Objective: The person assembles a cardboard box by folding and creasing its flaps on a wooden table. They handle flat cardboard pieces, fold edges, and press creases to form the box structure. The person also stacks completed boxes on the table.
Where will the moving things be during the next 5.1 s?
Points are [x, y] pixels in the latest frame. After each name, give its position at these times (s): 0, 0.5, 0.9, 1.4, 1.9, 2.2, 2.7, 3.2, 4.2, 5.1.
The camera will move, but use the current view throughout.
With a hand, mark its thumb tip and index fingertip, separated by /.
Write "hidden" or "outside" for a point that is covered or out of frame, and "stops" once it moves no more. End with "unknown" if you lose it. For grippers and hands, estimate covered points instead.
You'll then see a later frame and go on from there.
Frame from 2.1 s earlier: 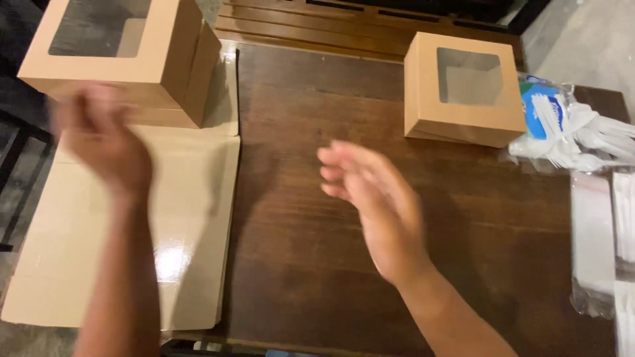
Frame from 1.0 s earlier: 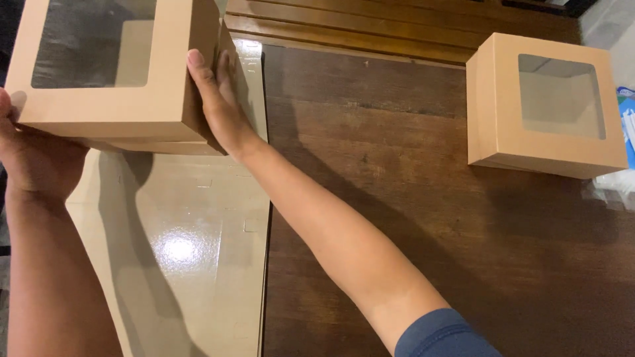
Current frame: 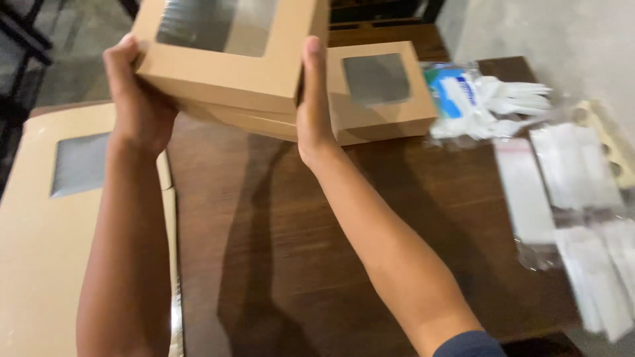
stack of brown windowed cardboard boxes: [233, 55] [397, 56] [383, 60] [396, 59] stops
flat cardboard box blank with window: [69, 253] [69, 253] [69, 253] [69, 253] [69, 253] [69, 253] [69, 253] [73, 268] [53, 270] [122, 265]
left hand: [130, 42]/[160, 37] outside/[334, 18] outside/[339, 8] [324, 44]/[327, 39] [328, 31]/[369, 26] [318, 33]/[351, 46] [218, 189]/[168, 167] [187, 242]/[150, 233] [25, 228]/[8, 260] [185, 202]/[177, 221]
right hand: [315, 47]/[302, 27] [433, 95]/[446, 102] [436, 116]/[431, 111] [499, 77]/[480, 76] [468, 98]/[459, 94] [462, 102]/[457, 96] [447, 142]/[459, 123] [411, 164]/[409, 152] [232, 293]/[215, 278] [219, 300]/[223, 237]

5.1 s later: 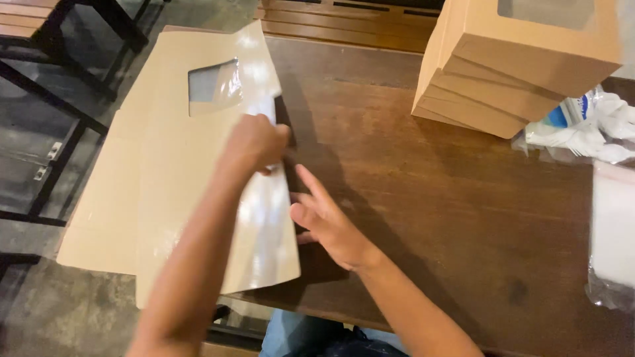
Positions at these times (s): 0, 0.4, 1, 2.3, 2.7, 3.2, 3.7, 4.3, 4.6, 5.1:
stack of brown windowed cardboard boxes: [516, 50] [516, 50] [516, 50] [516, 50] [523, 53] [445, 40] [200, 30] [139, 55] [156, 56] [156, 56]
brown windowed cardboard box: [468, 114] [468, 114] [468, 114] [468, 114] [468, 115] [407, 109] [225, 89] [181, 113] [183, 106] [183, 106]
flat cardboard box blank with window: [203, 174] [305, 198] [369, 238] [372, 255] [372, 255] [372, 255] [372, 255] [372, 255] [372, 255] [386, 244]
left hand: [272, 132]/[259, 148] [319, 153]/[303, 147] [340, 250]/[313, 206] [430, 37]/[415, 36] [459, 10]/[474, 27] [364, 6]/[402, 23] [136, 8]/[165, 4] [62, 41]/[110, 38] [49, 54]/[104, 51] [225, 226]/[213, 214]
right hand: [290, 215]/[299, 170] [393, 211]/[378, 169] [462, 176]/[432, 161] outside/[592, 58] outside/[563, 34] [540, 32]/[475, 26] outside/[236, 4] [198, 28]/[197, 23] [206, 35]/[230, 40] [443, 199]/[453, 160]

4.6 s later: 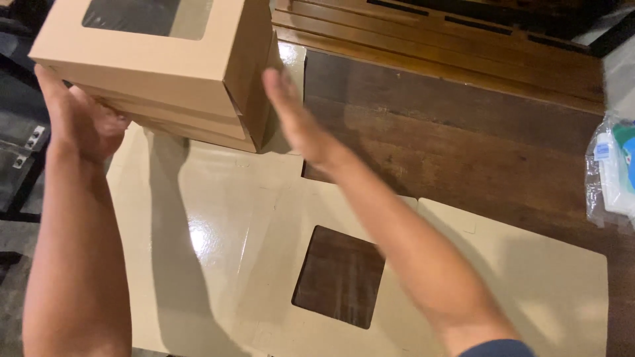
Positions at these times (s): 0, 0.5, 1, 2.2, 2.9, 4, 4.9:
flat cardboard box blank with window: [412, 302] [426, 297] [467, 326] [470, 236] [467, 233] [468, 218] [468, 218]
left hand: [40, 66]/[111, 56] [262, 292]/[243, 269] [308, 239]/[283, 230] [426, 341]/[422, 289] [433, 340]/[423, 286] [534, 286]/[540, 286] [534, 292]/[540, 296]
right hand: [278, 80]/[282, 61] [509, 265]/[523, 221] [533, 295]/[561, 257] [555, 287]/[554, 259] [551, 308]/[546, 293] [546, 311]/[563, 283] [542, 312]/[565, 284]

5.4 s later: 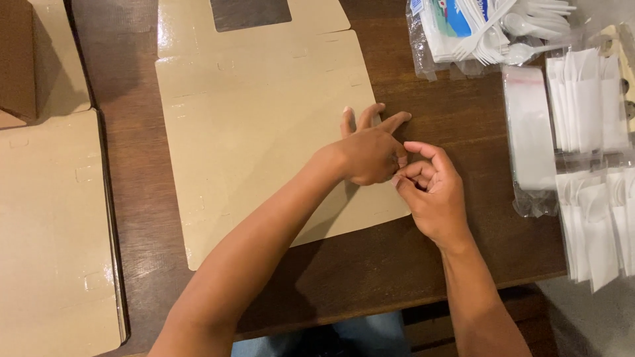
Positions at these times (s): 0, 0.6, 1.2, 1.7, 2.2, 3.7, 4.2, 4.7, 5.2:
flat cardboard box blank with window: [272, 104] [273, 118] [246, 118] [252, 118] [249, 121] [262, 120] [259, 117] stops
left hand: [390, 168]/[399, 174] [181, 184]/[187, 190] [217, 253]/[189, 249] [206, 235]/[182, 212] [208, 241]/[211, 212] [282, 230]/[287, 224] [281, 217]/[270, 224] [278, 206]/[280, 203] [245, 214]/[250, 214]
right hand: [396, 179]/[408, 144] [404, 179]/[410, 151] [263, 234]/[248, 193] [260, 235]/[246, 195] [318, 246]/[301, 205] [357, 209]/[338, 209] [346, 199]/[335, 201] [341, 191]/[356, 196] [338, 192]/[362, 186]

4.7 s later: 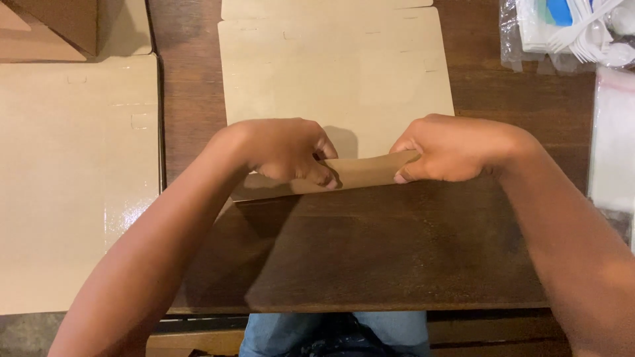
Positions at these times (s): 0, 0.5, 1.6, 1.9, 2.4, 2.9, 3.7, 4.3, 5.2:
left hand: [336, 186]/[333, 182] [298, 188]/[300, 189] [293, 181]/[276, 178] [297, 180]/[307, 128] [340, 224]/[364, 179] [358, 230]/[366, 176] [359, 234]/[369, 178] [359, 236]/[362, 174] [367, 234]/[377, 179]
right hand: [398, 179]/[414, 187] [393, 179]/[422, 177] [394, 175]/[408, 125] [392, 176]/[414, 141] [393, 175]/[419, 148] [397, 175]/[416, 114] [406, 170]/[404, 147] [364, 217]/[361, 187] [391, 212]/[385, 183]

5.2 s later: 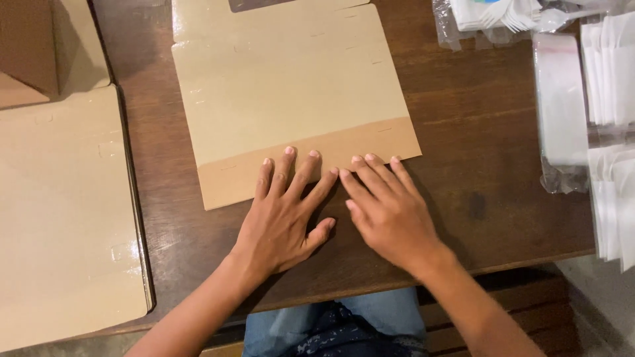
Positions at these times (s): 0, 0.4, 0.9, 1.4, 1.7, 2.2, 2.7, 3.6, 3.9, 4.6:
flat cardboard box blank with window: [288, 81] [287, 78] [287, 75] [289, 77] [290, 76] [302, 76] [307, 76] [308, 76] [309, 72] [321, 62]
left hand: [335, 222]/[335, 169] [343, 178]/[325, 132] [346, 163]/[323, 131] [346, 162]/[328, 125] [358, 168]/[344, 121] [361, 167]/[361, 139] [369, 162]/[371, 139] [364, 154]/[361, 138] [363, 157]/[358, 141] [359, 156]/[356, 131]
right hand: [354, 198]/[343, 171] [412, 157]/[408, 120] [415, 132]/[409, 100] [410, 133]/[407, 104] [410, 135]/[407, 104] [415, 139]/[419, 126] [419, 137]/[425, 132] [414, 136]/[422, 130] [416, 136]/[423, 130] [406, 141]/[418, 130]

